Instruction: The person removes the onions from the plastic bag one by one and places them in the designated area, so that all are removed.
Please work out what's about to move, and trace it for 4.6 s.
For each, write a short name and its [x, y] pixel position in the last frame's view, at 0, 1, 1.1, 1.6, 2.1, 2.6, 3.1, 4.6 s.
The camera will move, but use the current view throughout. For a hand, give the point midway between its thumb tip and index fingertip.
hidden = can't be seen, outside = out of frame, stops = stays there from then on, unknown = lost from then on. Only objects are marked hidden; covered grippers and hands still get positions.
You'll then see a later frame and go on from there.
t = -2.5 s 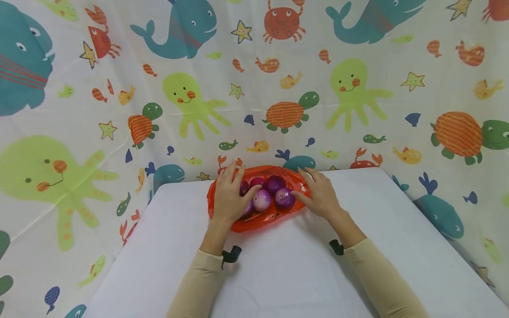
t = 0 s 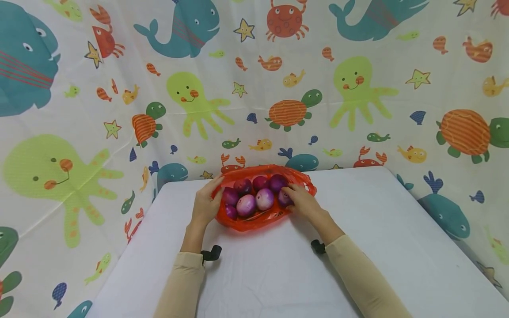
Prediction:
purple onion: [285, 197] [289, 186] [290, 183] [302, 174] [318, 170] [332, 170] [341, 171] [359, 179]
right hand: [280, 200] [284, 188] [286, 186] [298, 177] [312, 171] [327, 169] [336, 169] [356, 176]

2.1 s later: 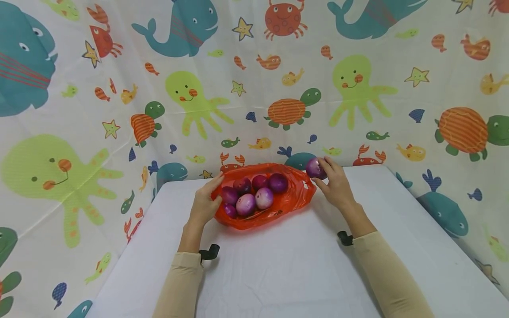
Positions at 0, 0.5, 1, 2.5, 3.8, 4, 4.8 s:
purple onion: [317, 169] [331, 169] [340, 169] [358, 178] [376, 183] stops
right hand: [312, 169] [326, 168] [335, 168] [356, 175] [375, 182] [376, 182] [376, 177]

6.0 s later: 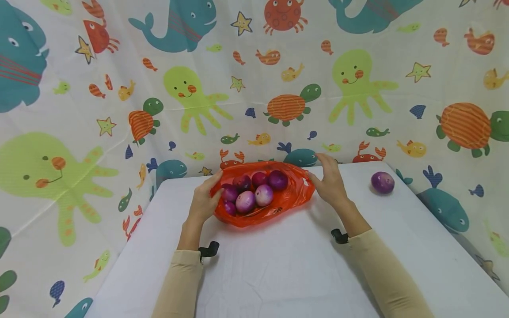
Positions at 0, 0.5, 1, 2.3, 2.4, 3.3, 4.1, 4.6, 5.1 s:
magenta onion: [230, 208] [230, 208] [230, 208] [230, 208] [230, 208] [231, 207] [233, 205] [235, 201] [248, 190]
right hand: [307, 163] [285, 174] [262, 186] [223, 206] [222, 207] [224, 210] [227, 207] [230, 202] [242, 191]

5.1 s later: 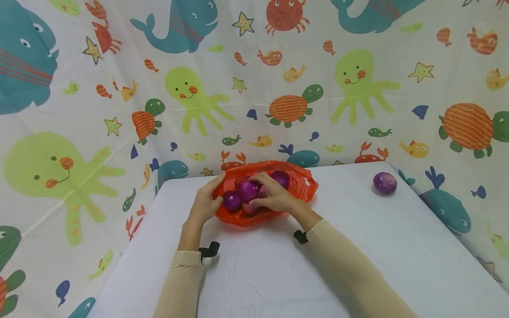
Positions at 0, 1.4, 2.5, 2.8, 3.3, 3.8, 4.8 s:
magenta onion: [250, 191] [293, 178] [317, 170] [328, 167] [338, 173] [346, 175] [361, 180]
right hand: [244, 191] [286, 178] [311, 170] [321, 168] [332, 172] [341, 173] [357, 178]

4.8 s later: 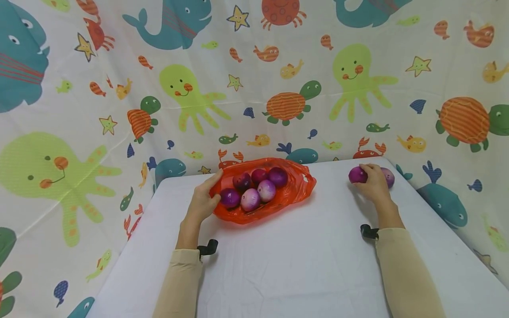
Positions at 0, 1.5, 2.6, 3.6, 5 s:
right hand: [355, 174] [353, 179] [354, 178] [331, 166] [279, 181]

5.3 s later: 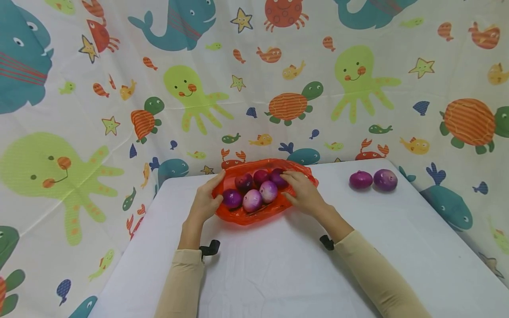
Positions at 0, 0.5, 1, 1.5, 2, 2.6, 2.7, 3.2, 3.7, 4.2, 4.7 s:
pale purple-white onion: [268, 191] [268, 191] [269, 191] [268, 193] [268, 192] [268, 183] [269, 183] [276, 179] [285, 176] [291, 174] [304, 167]
right hand: [277, 185] [268, 188] [262, 191] [260, 195] [260, 193] [261, 184] [262, 183] [270, 181] [279, 177] [286, 174] [300, 168]

